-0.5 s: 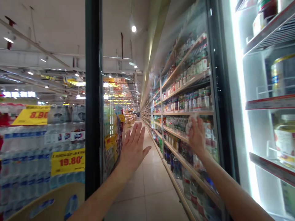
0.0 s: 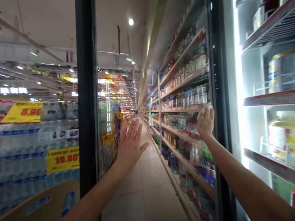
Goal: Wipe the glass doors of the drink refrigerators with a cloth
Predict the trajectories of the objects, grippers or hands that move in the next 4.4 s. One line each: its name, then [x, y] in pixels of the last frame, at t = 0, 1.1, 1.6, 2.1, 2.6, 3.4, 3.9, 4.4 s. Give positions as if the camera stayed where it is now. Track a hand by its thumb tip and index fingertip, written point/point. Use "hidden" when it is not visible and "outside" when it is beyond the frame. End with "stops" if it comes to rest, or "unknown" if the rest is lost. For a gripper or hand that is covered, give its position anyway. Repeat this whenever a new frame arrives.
white cloth: [205, 111] [136, 129] [143, 164] [168, 152] [143, 172] [164, 172] [190, 161] [186, 163]
black-framed glass refrigerator door: [152, 107] [147, 115] [149, 117] [149, 118] [148, 119] [149, 121] [150, 120] [152, 119]
left hand: [146, 140]/[142, 124] [139, 151]/[134, 133] [131, 170]/[125, 154] [135, 172]/[125, 157] [135, 176]/[127, 160] [141, 188]/[132, 171] stops
right hand: [198, 114]/[200, 104] [148, 129]/[140, 120] [148, 174]/[139, 168] [167, 165]/[168, 154] [155, 181]/[147, 172] [167, 184]/[161, 175] [186, 171]/[189, 161] [179, 178]/[180, 168]

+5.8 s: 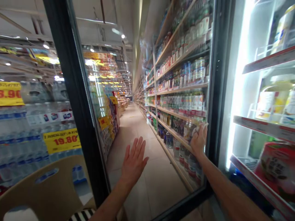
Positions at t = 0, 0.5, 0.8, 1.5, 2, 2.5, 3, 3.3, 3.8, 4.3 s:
white cloth: [198, 130] [160, 137] [146, 132] [115, 138] [137, 111] [145, 146] [165, 139] [161, 146] [173, 143] [190, 134]
black-framed glass refrigerator door: [145, 90] [149, 93] [150, 94] [149, 94] [150, 92] [150, 92] [148, 92] [145, 92] stops
left hand: [147, 155]/[146, 141] [136, 160]/[132, 147] [118, 164]/[116, 150] [107, 165]/[101, 152] [115, 154]/[110, 140] [132, 156]/[131, 142] [144, 157]/[142, 145] [147, 156]/[145, 143] [151, 153]/[150, 140] [150, 153]/[150, 141]
right hand: [194, 134]/[198, 124] [160, 149]/[158, 139] [145, 148]/[138, 139] [121, 152]/[111, 146] [137, 134]/[130, 124] [154, 151]/[145, 144] [168, 148]/[163, 141] [168, 152]/[162, 144] [176, 151]/[171, 143] [186, 144]/[187, 135]

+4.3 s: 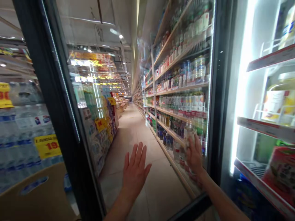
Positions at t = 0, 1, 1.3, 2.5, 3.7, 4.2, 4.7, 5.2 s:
white cloth: [190, 137] [197, 126] [209, 118] [207, 112] [209, 88] [199, 44] [166, 50] [155, 42]
black-framed glass refrigerator door: [139, 91] [141, 78] [142, 77] [144, 75] [147, 69] [146, 65] stops
left hand: [147, 160]/[146, 147] [148, 143]/[147, 128] [148, 141]/[146, 126] [147, 141]/[146, 127] [156, 101]/[150, 82] [139, 82]/[128, 63] [135, 80]/[124, 59] [133, 83]/[124, 63]
right hand: [186, 148]/[187, 139] [196, 135]/[197, 124] [202, 126]/[205, 116] [198, 121]/[203, 110] [203, 94]/[210, 83] [194, 54]/[195, 44] [177, 58]/[173, 44] [159, 58]/[154, 41]

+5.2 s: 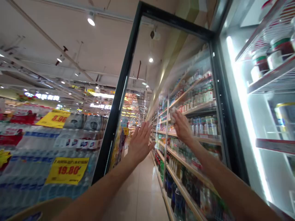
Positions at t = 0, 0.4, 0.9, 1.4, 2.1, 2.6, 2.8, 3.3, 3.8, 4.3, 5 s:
white cloth: [173, 114] [164, 126] [141, 103] [153, 121] [169, 120] [152, 141] [141, 120] [144, 129] [159, 137] [160, 125] [155, 118]
left hand: [154, 140]/[151, 126] [161, 137]/[165, 124] [151, 114]/[150, 105] [151, 127]/[156, 119] [169, 130]/[173, 126] [144, 142]/[153, 138] [142, 137]/[150, 131] [140, 137]/[148, 131] [154, 142]/[162, 138] [161, 141]/[167, 133] [159, 134]/[164, 127]
right hand: [176, 124]/[173, 114] [164, 136]/[166, 122] [179, 137]/[183, 126] [179, 139]/[180, 129] [183, 139]/[185, 128] [183, 139]/[184, 128] [183, 139]/[184, 129] [183, 141]/[183, 130] stops

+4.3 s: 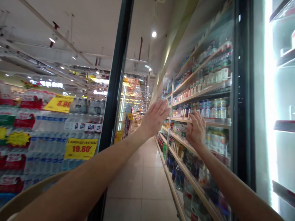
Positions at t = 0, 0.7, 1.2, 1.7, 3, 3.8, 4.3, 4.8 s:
white cloth: [164, 107] [158, 98] [168, 115] [171, 136] [166, 120] [172, 119] [198, 118] [222, 129]
left hand: [165, 123]/[171, 115] [163, 115]/[169, 108] [164, 125]/[171, 118] [162, 138]/[172, 133] [162, 129]/[166, 115] [156, 139]/[151, 118] [156, 138]/[152, 118] [158, 138]/[156, 121]
right hand: [189, 123]/[188, 113] [190, 123]/[189, 113] [189, 125]/[188, 115] [189, 126]/[188, 115] [181, 130]/[183, 117] [175, 129]/[174, 118] [193, 126]/[194, 116] [208, 133]/[213, 123]

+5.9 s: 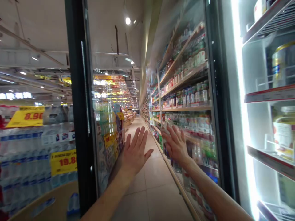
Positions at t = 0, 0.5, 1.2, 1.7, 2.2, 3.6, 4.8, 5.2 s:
white cloth: [166, 131] [189, 134] [167, 156] [186, 160] [197, 157] [168, 153] [156, 148] [156, 145]
black-framed glass refrigerator door: [151, 107] [153, 106] [150, 107] [151, 106] [151, 106] [148, 110] [150, 114] [149, 117]
left hand: [153, 148]/[148, 131] [155, 153]/[149, 135] [157, 166]/[151, 150] [157, 173]/[154, 157] [157, 177]/[155, 161] [158, 177]/[155, 161] [140, 163]/[134, 147] [137, 164]/[131, 148]
right hand: [172, 139]/[168, 129] [184, 144]/[184, 134] [174, 165]/[170, 155] [185, 172]/[182, 164] [190, 169]/[190, 160] [173, 160]/[172, 150] [161, 159]/[157, 148] [160, 155]/[158, 144]

